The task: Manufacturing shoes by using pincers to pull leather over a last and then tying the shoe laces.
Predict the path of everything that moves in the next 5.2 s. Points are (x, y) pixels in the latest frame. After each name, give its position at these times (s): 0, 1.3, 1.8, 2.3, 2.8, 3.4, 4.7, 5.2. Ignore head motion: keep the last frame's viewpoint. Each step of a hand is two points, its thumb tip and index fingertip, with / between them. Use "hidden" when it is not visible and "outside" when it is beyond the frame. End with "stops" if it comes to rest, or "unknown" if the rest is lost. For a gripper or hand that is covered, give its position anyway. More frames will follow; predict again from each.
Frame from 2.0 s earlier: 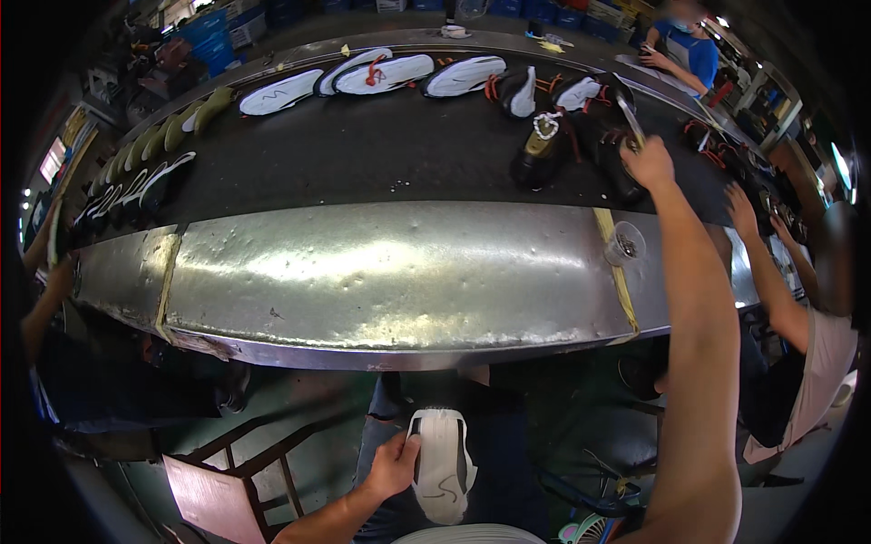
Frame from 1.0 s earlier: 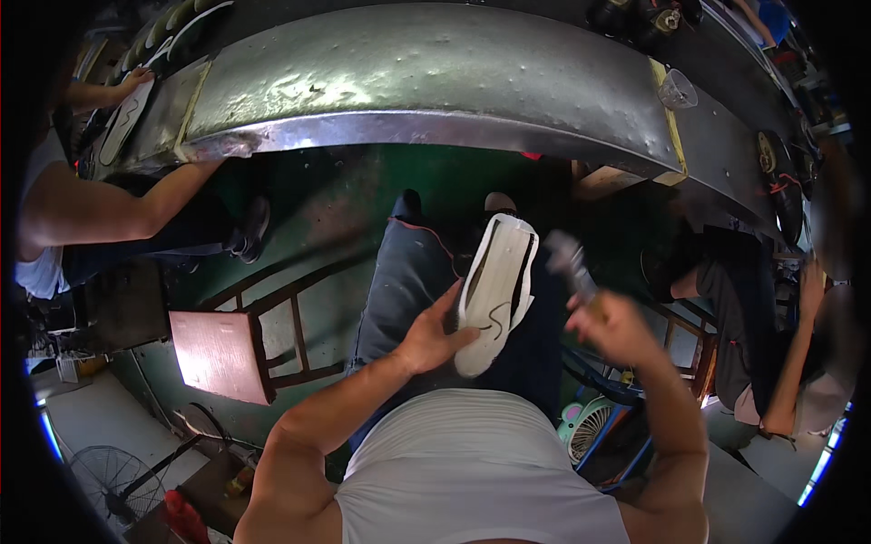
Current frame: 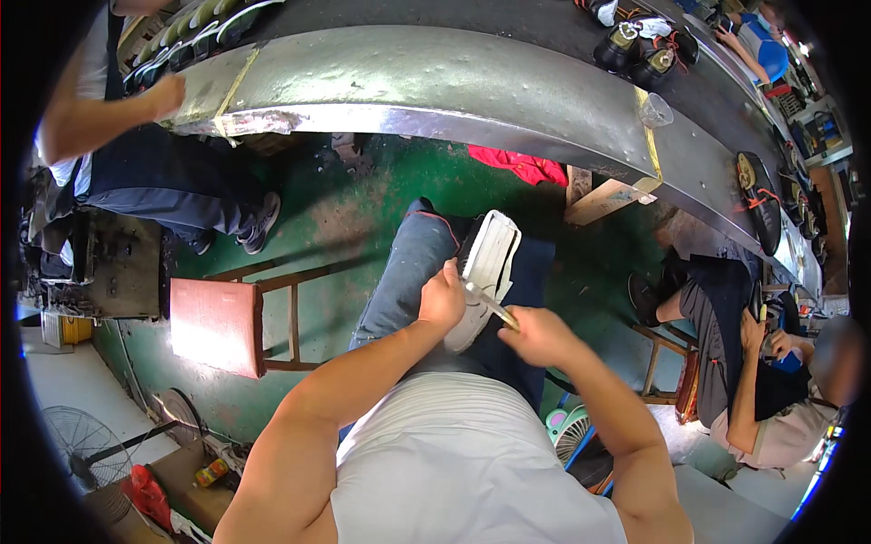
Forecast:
black shoe with reddish-brown laces: (480, 279) (485, 285) (491, 254) (487, 301) (496, 300) (484, 290) (485, 298) (495, 299)
metal pincers with yellowish handles: (495, 309) (502, 298) (562, 328) (528, 320) (533, 317) (505, 304) (513, 331) (517, 344)
left hand: (446, 260)/(453, 263) (471, 314)/(449, 271) (498, 249)/(476, 184) (483, 291)/(497, 253) (494, 275)/(481, 282) (495, 260)/(492, 248) (510, 277)/(491, 262) (504, 301)/(492, 252)
right hand: (503, 335)/(514, 327) (504, 315)/(514, 324) (543, 347)/(542, 330) (521, 347)/(524, 348) (527, 346)/(530, 344) (489, 327)/(489, 337) (518, 350)/(522, 333) (520, 368)/(525, 373)

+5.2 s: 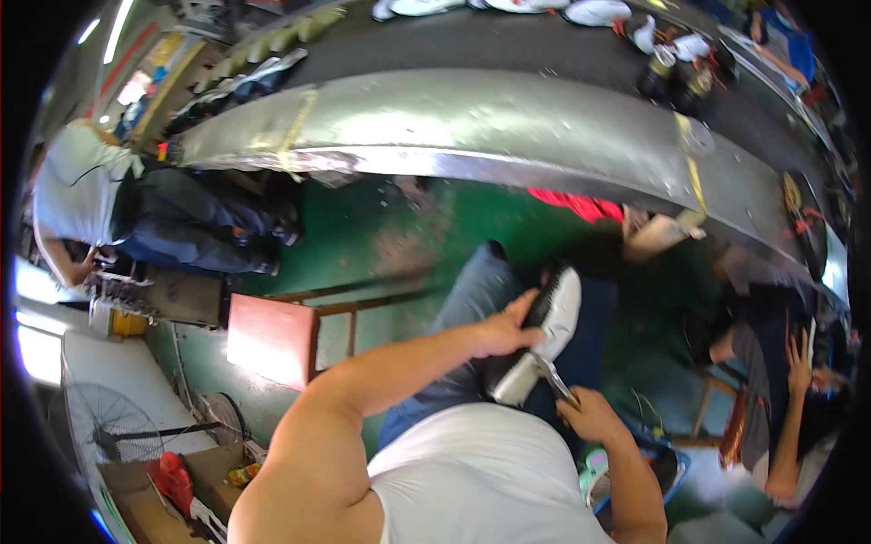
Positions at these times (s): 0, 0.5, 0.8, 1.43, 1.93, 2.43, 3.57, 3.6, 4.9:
black shoe with reddish-brown laces: (539, 336) (548, 333) (541, 329) (535, 335) (535, 332) (533, 335) (518, 324) (518, 323) (522, 317)
metal pincers with yellowish handles: (557, 381) (559, 397) (544, 399) (572, 323) (561, 360) (641, 187) (645, 160) stops
left hand: (546, 338)/(538, 289) (550, 341)/(536, 287) (539, 350)/(522, 292) (525, 371)/(509, 308) (531, 349)/(512, 296) (519, 287)/(529, 294) (529, 315)/(533, 319) (527, 314)/(531, 319) (487, 325)/(489, 323)
right hand: (559, 404)/(564, 409) (560, 419)/(566, 421) (553, 421)/(561, 415) (575, 343)/(578, 353) (566, 379)/(571, 391) (644, 213)/(663, 213) (534, 310)/(532, 282) (541, 325)/(538, 290) (557, 286)/(548, 282)

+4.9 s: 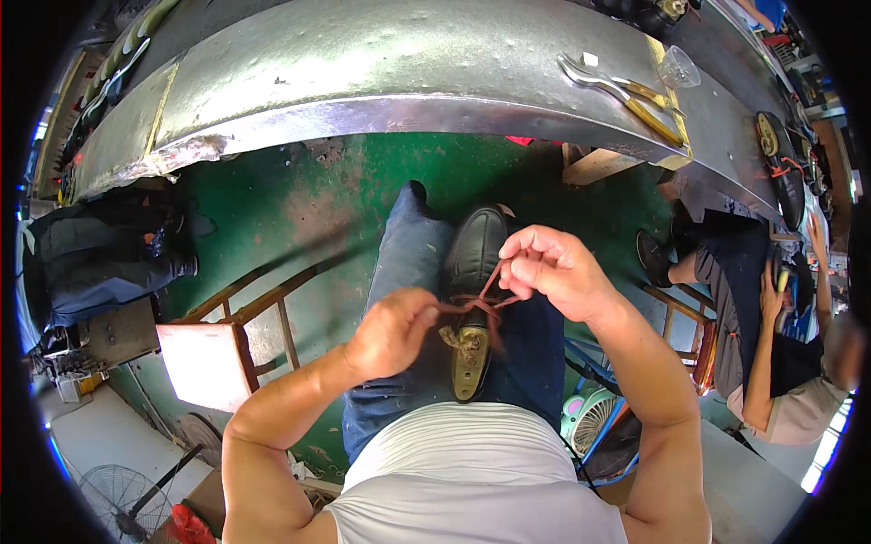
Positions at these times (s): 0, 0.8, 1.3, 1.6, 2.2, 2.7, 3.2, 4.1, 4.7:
black shoe with reddish-brown laces: (472, 299) (476, 295) (482, 305) (481, 297) (536, 13) outside stops
metal pincers with yellowish handles: (621, 95) (621, 95) (621, 95) (621, 95) (621, 95) (621, 95) (608, 101) (593, 250) (575, 331)
black shoe with orange laces: outside outside outside outside outside outside outside (311, 17) (357, 199)
black shoe with orange laces: hidden hidden outside outside outside outside outside (203, 40) (221, 59)
left hand: (431, 315)/(433, 312) (485, 316)/(496, 305) (469, 318)/(478, 309) (435, 343)/(436, 314) (314, 166)/(325, 143) outside outside (303, 59)/(259, 26) (349, 296)/(298, 213)
right hand: (514, 264)/(502, 259) (487, 319)/(491, 321) (524, 311)/(533, 304) (476, 368)/(493, 320) outside (561, 131)/(581, 71) (578, 114)/(593, 81) (586, 277)/(597, 254) (563, 331)/(557, 327)

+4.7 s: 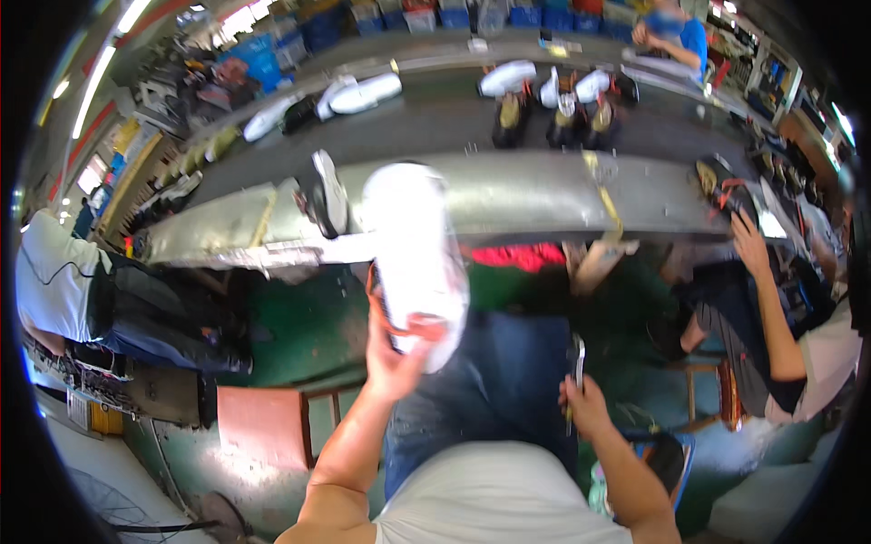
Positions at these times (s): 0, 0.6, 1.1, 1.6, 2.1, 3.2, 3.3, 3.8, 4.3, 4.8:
metal pincers with yellowish handles: (576, 381) (570, 363) (559, 363) (576, 325) (556, 386) (528, 355) (532, 351) (538, 348) (533, 361) (509, 338)
black shoe with orange laces: (415, 265) (515, 383) (507, 380) (517, 374) (494, 360) (497, 366) (499, 363) (505, 363) (501, 362) (487, 361)
left hand: (408, 321)/(382, 280) (496, 392)/(493, 379) (524, 364)/(514, 322) (549, 337)/(538, 312) (487, 340)/(490, 304) (490, 363)/(488, 305) (495, 362)/(492, 303) (503, 361)/(501, 300) (498, 333)/(494, 301) (475, 323)/(473, 301)
right hand: (566, 382)/(563, 383) (541, 376)/(549, 361) (534, 386)/(550, 368) (560, 346)/(569, 324) (551, 408)/(546, 387) (529, 382)/(528, 377) (535, 377)/(533, 367) (538, 373)/(544, 359) (526, 372)/(517, 371) (510, 354)/(518, 351)

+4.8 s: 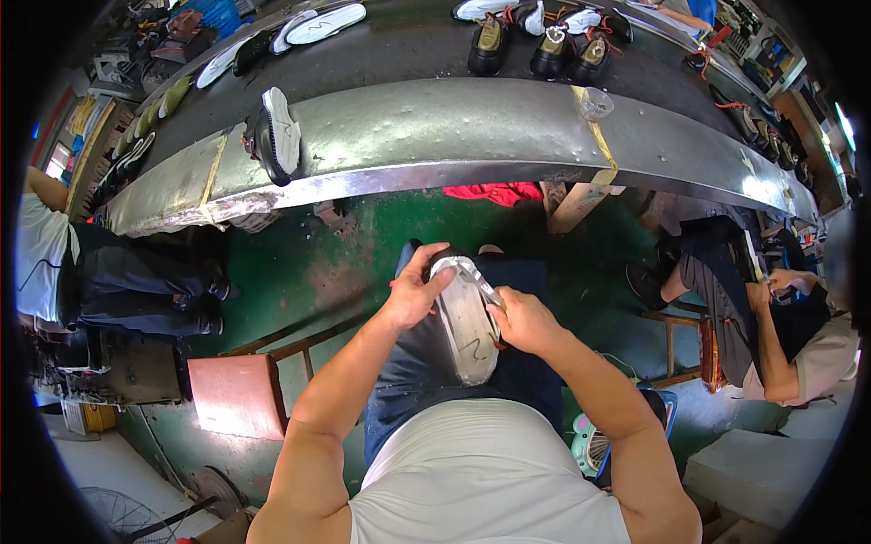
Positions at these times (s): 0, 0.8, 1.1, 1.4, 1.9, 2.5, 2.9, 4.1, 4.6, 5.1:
metal pincers with yellowish handles: (490, 292) (482, 298) (492, 312) (519, 397) (515, 392) (512, 386) (508, 382) (528, 368) (509, 359) (522, 328)
black shoe with orange laces: (465, 320) (458, 322) (463, 324) (470, 298) (497, 342) (487, 340) (501, 310) (485, 331) (493, 330) (497, 324)
left hand: (451, 275)/(448, 249) (442, 275)/(439, 249) (447, 277)/(447, 253) (480, 329)/(454, 259) (496, 376)/(504, 314) (476, 289)/(501, 312) (469, 312)/(479, 272) (471, 349)/(476, 319) (462, 320)/(470, 314) (475, 328)/(472, 303)
right hand: (490, 310)/(499, 306) (481, 311)/(493, 308) (512, 342)/(513, 322) (528, 391)/(523, 364) (521, 328)/(496, 343) (515, 346)/(508, 361) (503, 353)/(511, 292) (541, 395)/(540, 379) (523, 383)/(527, 370) (536, 348)/(537, 328)

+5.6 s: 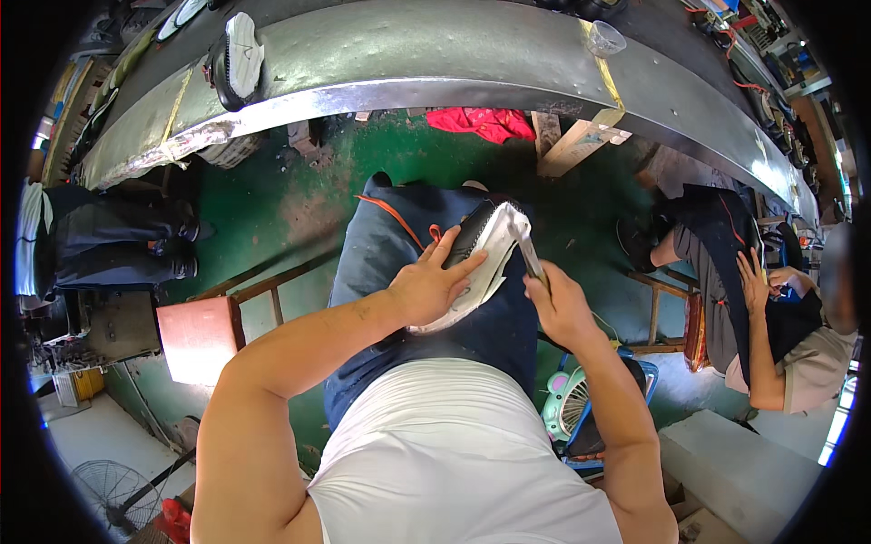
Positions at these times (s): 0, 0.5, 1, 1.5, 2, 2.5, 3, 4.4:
metal pincers with yellowish handles: (531, 258) (499, 276) (539, 308) (521, 305) (497, 281) (501, 264) (478, 280) (475, 296)
left hand: (461, 287)/(485, 258) (447, 308)/(435, 251) (420, 294)/(447, 206) (455, 274)/(450, 242) (448, 258)/(449, 255) (442, 241)/(447, 240) (454, 230)/(457, 221) (477, 246)/(470, 243)
right hand: (525, 288)/(529, 280) (500, 301)/(511, 302) (526, 333)/(522, 317) (520, 336)/(519, 321) (504, 317)/(501, 296) (514, 290)/(528, 289) (466, 302)/(464, 309) (505, 320)/(505, 301)

